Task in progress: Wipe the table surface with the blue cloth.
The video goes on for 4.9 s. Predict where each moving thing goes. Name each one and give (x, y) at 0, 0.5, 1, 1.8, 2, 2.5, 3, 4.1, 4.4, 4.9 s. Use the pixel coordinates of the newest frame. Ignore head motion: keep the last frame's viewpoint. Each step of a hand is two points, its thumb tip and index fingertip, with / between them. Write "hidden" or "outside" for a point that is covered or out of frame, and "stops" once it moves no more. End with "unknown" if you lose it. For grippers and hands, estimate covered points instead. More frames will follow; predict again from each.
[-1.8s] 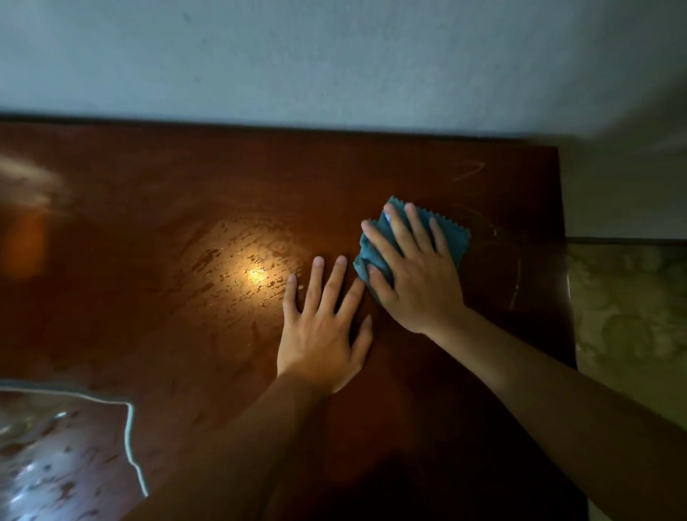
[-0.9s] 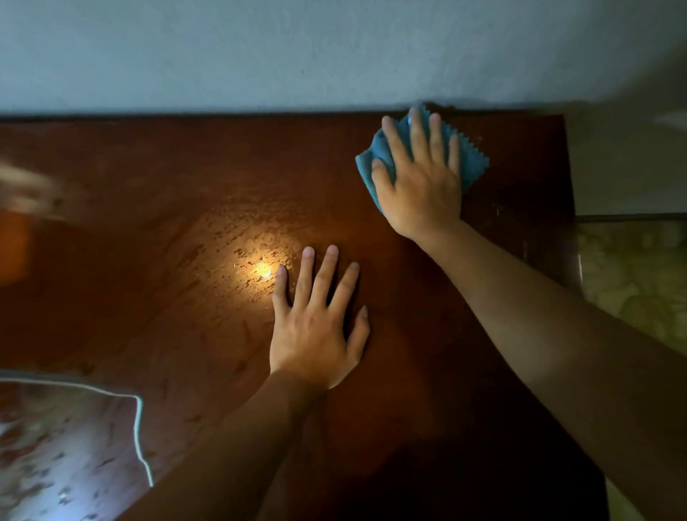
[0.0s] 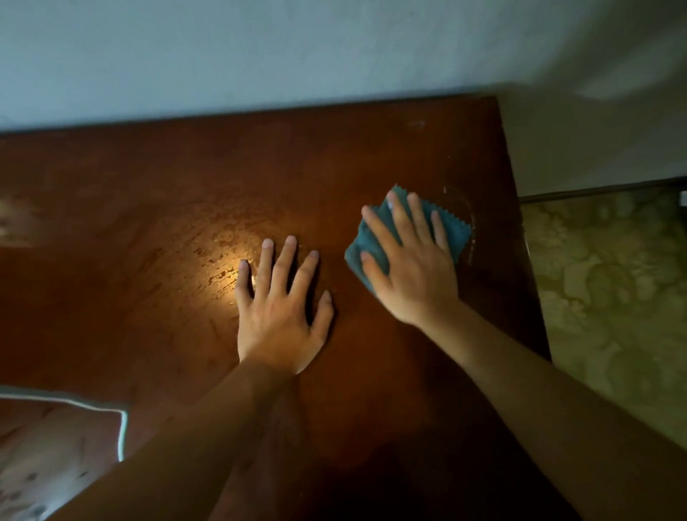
blue cloth: (407, 242) (439, 284) (480, 296) (428, 135) (373, 158) (412, 211) (389, 334) (439, 476) (394, 490) (165, 518)
left hand: (325, 291)/(308, 252) (356, 280)/(338, 237) (353, 280)/(335, 240) (353, 281)/(336, 241) (353, 283)/(336, 240) (353, 283)/(335, 243) (352, 285)/(340, 245) (280, 496)/(267, 443) outside/(147, 452) outside
right hand: (367, 252)/(373, 211) (398, 287)/(407, 246) (437, 294)/(454, 255) (390, 128)/(412, 94) (336, 164)/(340, 128) (377, 222)/(376, 184) (344, 352)/(348, 305) (399, 461)/(419, 415) (347, 490)/(366, 433) outside/(134, 467)

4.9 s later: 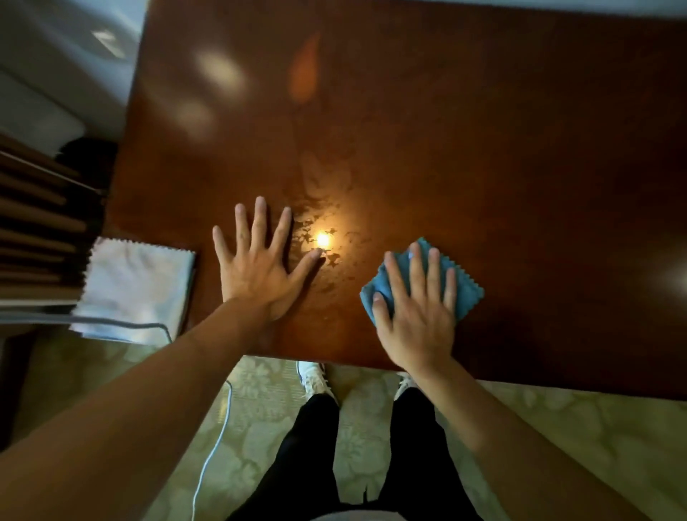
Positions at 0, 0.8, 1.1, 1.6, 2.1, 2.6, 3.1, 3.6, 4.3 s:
blue cloth: (421, 290) (427, 220) (354, 195) (339, 168) (383, 161) (442, 162) (474, 114) (477, 72) (361, 86)
left hand: (316, 248)/(284, 205) (309, 251)/(286, 208) (309, 253)/(288, 211) (309, 254)/(288, 213) (309, 252)/(287, 213) (324, 213)/(307, 174) (352, 165)/(333, 135) stops
right hand: (380, 289)/(396, 252) (389, 217)/(404, 185) (316, 191)/(335, 161) (304, 164)/(320, 131) (348, 154)/(369, 124) (411, 146)/(434, 122) (439, 105)/(458, 79) (442, 63)/(457, 38) (330, 100)/(325, 70)

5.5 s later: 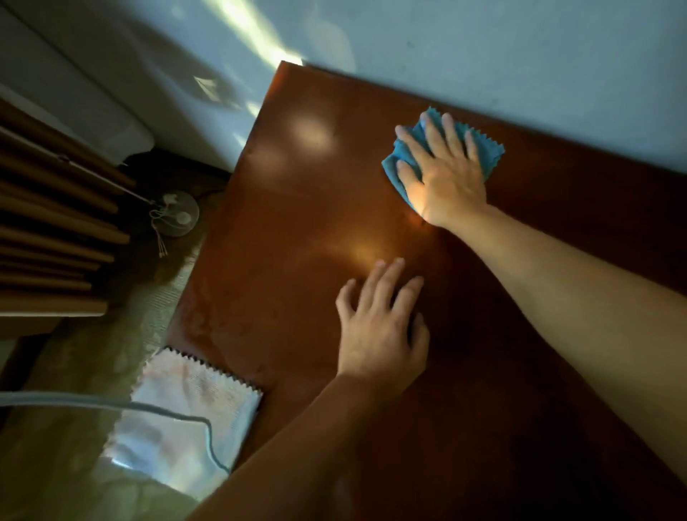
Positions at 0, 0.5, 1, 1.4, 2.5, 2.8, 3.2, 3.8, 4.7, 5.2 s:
blue cloth: (441, 161) (421, 138) (372, 133) (343, 114) (289, 165) (257, 290) (288, 311) (331, 341) (410, 369) (395, 332)
left hand: (417, 317)/(414, 279) (302, 267)/(288, 228) (298, 270)/(285, 230) (299, 272)/(286, 231) (232, 314)/(227, 282) (206, 359)/(182, 327) (215, 354)/(195, 321) stops
right hand: (402, 164)/(404, 128) (376, 141)/(381, 107) (327, 139)/(327, 106) (300, 119)/(299, 89) (242, 178)/(239, 144) (219, 325)/(201, 287) (249, 334)/(233, 295) (287, 360)/(277, 316) (364, 377)/(373, 333) (343, 324)/(367, 286)

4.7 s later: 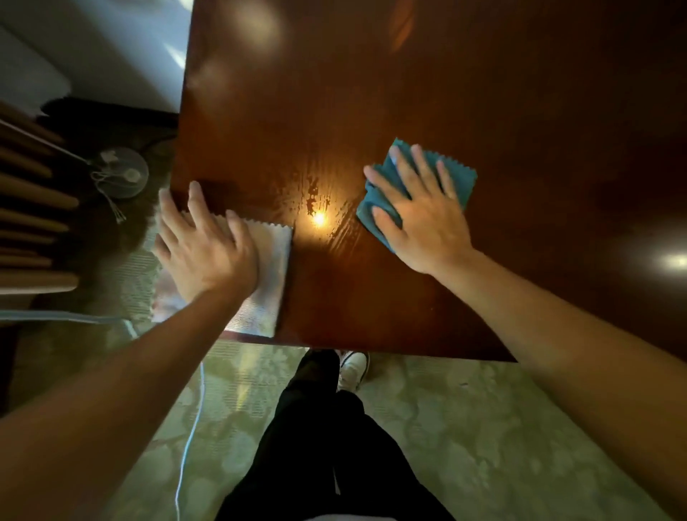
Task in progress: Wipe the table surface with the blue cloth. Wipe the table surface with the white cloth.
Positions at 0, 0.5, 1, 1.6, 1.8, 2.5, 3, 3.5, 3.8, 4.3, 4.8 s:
blue cloth: (415, 196) (392, 163) (247, 140) (230, 143) stops
white cloth: (222, 274) (222, 274) (228, 274) (233, 272) (249, 269) (319, 264) (331, 282) (333, 269) (358, 147) (364, 134) (369, 110)
left hand: (227, 214)/(188, 188) (229, 216)/(192, 191) (241, 220)/(199, 195) (260, 283)/(240, 227) (279, 285)/(251, 230) (256, 221)/(246, 176) (259, 224)/(247, 177) (259, 225)/(247, 180) (259, 225)/(247, 181) (260, 225)/(247, 181) (242, 175)/(237, 151)
right hand: (377, 203)/(375, 165) (347, 156)/(360, 121) (210, 162)/(194, 125) (233, 183)/(227, 139) (274, 239)/(273, 207) (279, 276)/(278, 227) (287, 289)/(295, 238) (285, 279)/(295, 225) (318, 151)/(336, 105) (320, 142)/(340, 97) (328, 122)/(339, 75)

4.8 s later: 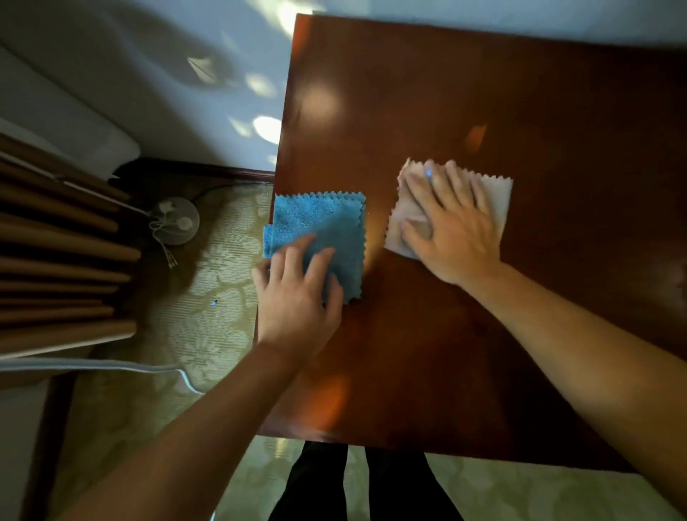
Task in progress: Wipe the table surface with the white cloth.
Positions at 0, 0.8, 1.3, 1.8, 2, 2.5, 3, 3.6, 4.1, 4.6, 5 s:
white cloth: (449, 214) (408, 170) (334, 147) (326, 142) (331, 78) (344, 74) (375, 80) (431, 75) (440, 117) (432, 130) (429, 146)
left hand: (326, 277)/(320, 252) (315, 189)/(275, 169) (319, 196)/(280, 179) (316, 194)/(282, 181) (314, 192)/(275, 170) (315, 192)/(277, 170) (315, 193)/(277, 171) (315, 195)/(276, 174) stops
right hand: (405, 221)/(413, 175) (376, 187)/(367, 142) (303, 172)/(287, 138) (298, 169)/(284, 132) (302, 95)/(289, 64) (319, 92)/(304, 69) (350, 92)/(338, 64) (408, 83)/(399, 53) (413, 124)/(404, 89) (404, 147)/(407, 113) (402, 156)/(403, 123)

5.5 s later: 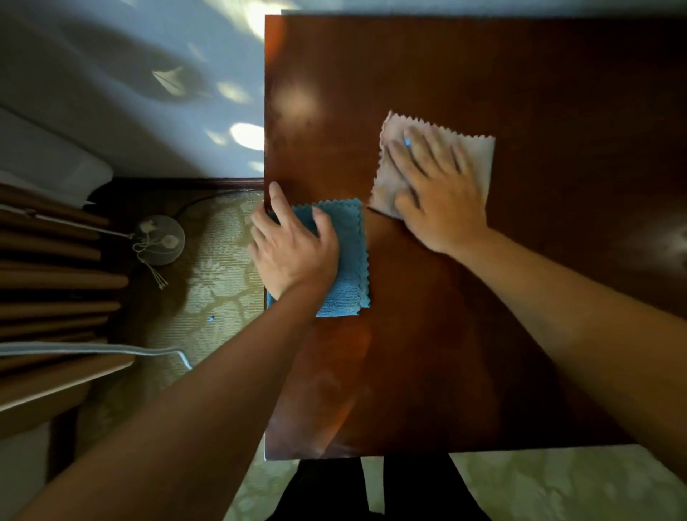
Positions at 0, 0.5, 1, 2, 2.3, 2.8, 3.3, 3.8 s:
white cloth: (433, 172) (444, 269) (339, 395) (500, 269) (492, 259) (491, 248) (501, 202) (512, 160)
left hand: (313, 210)/(268, 185) (318, 215)/(284, 182) (323, 217)/(301, 187) (401, 228)/(386, 186) (400, 230)/(384, 188) (400, 231)/(384, 189) (401, 229)/(381, 191) (463, 223)/(441, 189)
right hand: (404, 189)/(399, 141) (413, 286)/(408, 237) (312, 411)/(299, 361) (461, 281)/(458, 235) (458, 274)/(448, 228) (461, 267)/(446, 222) (467, 228)/(455, 178) (482, 183)/(466, 141)

